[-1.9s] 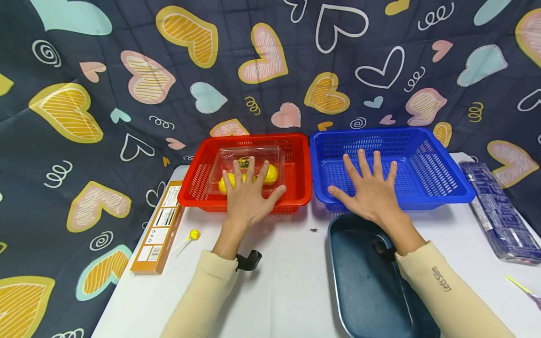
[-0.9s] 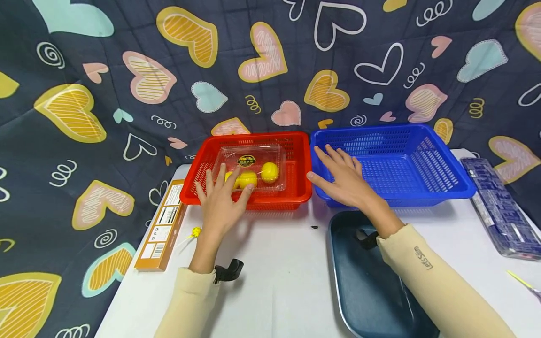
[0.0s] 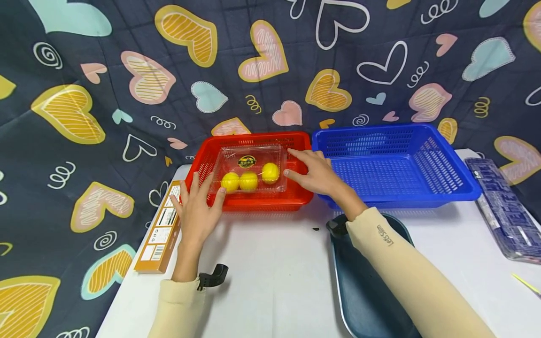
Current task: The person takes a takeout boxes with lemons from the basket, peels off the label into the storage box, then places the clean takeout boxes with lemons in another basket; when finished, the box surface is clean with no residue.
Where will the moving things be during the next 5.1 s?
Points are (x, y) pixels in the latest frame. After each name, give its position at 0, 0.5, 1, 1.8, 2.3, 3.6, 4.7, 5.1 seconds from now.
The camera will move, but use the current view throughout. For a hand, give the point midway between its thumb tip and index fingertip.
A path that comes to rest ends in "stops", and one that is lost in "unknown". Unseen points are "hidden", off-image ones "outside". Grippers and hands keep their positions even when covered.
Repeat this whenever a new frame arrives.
left hand: (214, 181) (200, 186) (197, 194) (198, 196) stops
right hand: (283, 161) (275, 164) (269, 167) (266, 165) (267, 163) (271, 149) (264, 156) (264, 155)

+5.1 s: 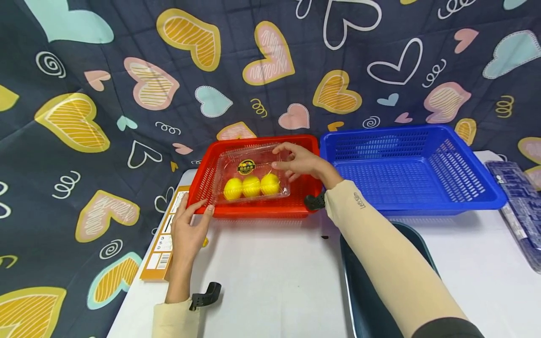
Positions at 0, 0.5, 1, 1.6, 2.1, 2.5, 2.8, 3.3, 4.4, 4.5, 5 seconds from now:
clear plastic takeout box with three lemons: (250, 174) (254, 172) (264, 163) (278, 156) (288, 170) (288, 185) (286, 202) (289, 240) (285, 266) (282, 267) (279, 266)
round black and gold label sticker: (246, 167) (248, 167) (258, 153) (273, 147) (284, 160) (285, 176) (282, 195) (282, 236) (277, 257) stops
right hand: (270, 160) (272, 156) (287, 145) (308, 140) (325, 156) (331, 172) (330, 190) (329, 228) (318, 251) stops

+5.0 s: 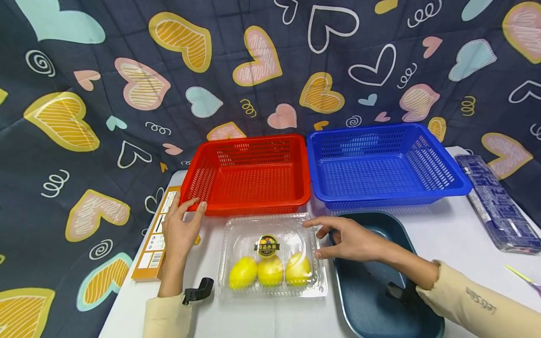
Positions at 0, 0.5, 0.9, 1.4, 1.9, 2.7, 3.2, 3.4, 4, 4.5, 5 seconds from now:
left hand: (196, 202) (196, 202) (196, 200) (224, 218) (251, 250) stops
right hand: (306, 242) (305, 240) (309, 233) (312, 223) (295, 226) (261, 244) (260, 245) (261, 245) (264, 242) stops

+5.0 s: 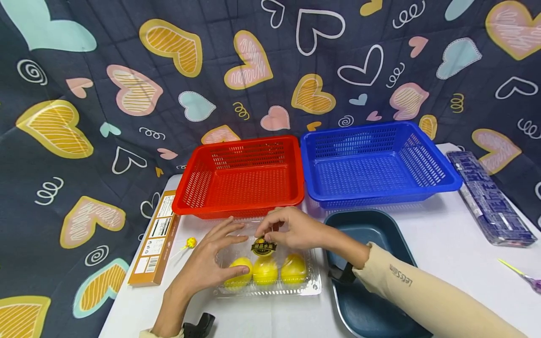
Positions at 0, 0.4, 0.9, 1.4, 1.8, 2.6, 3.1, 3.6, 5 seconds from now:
round black and gold label sticker: (264, 246) (282, 236) (311, 227) (336, 234) (342, 246) stops
right hand: (258, 239) (277, 230) (307, 222) (332, 229) (338, 241) (342, 242) (346, 238) (370, 211) (431, 164)

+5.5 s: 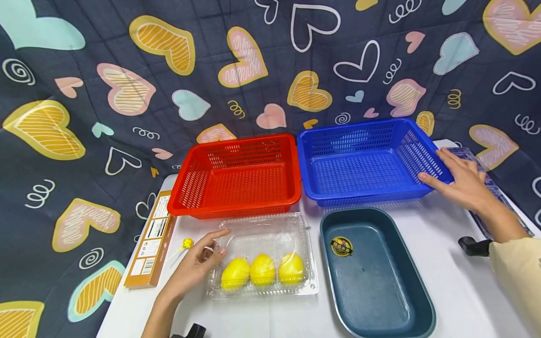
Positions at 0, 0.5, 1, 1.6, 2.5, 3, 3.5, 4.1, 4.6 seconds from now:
clear plastic takeout box with three lemons: (263, 255) (263, 255) (264, 256) (265, 252) (278, 217) (297, 193) (315, 167) (339, 153) (351, 153)
left hand: (225, 242) (223, 242) (224, 243) (220, 239) (232, 203) (249, 180) (270, 153) (301, 137) (319, 136)

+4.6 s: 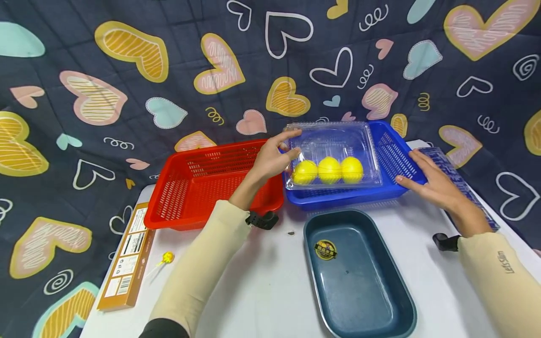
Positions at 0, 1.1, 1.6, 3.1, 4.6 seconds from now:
clear plastic takeout box with three lemons: (330, 157) (345, 157) (347, 157) (346, 159) (342, 162)
left hand: (298, 141) (317, 143) (318, 143) (313, 152) (284, 157)

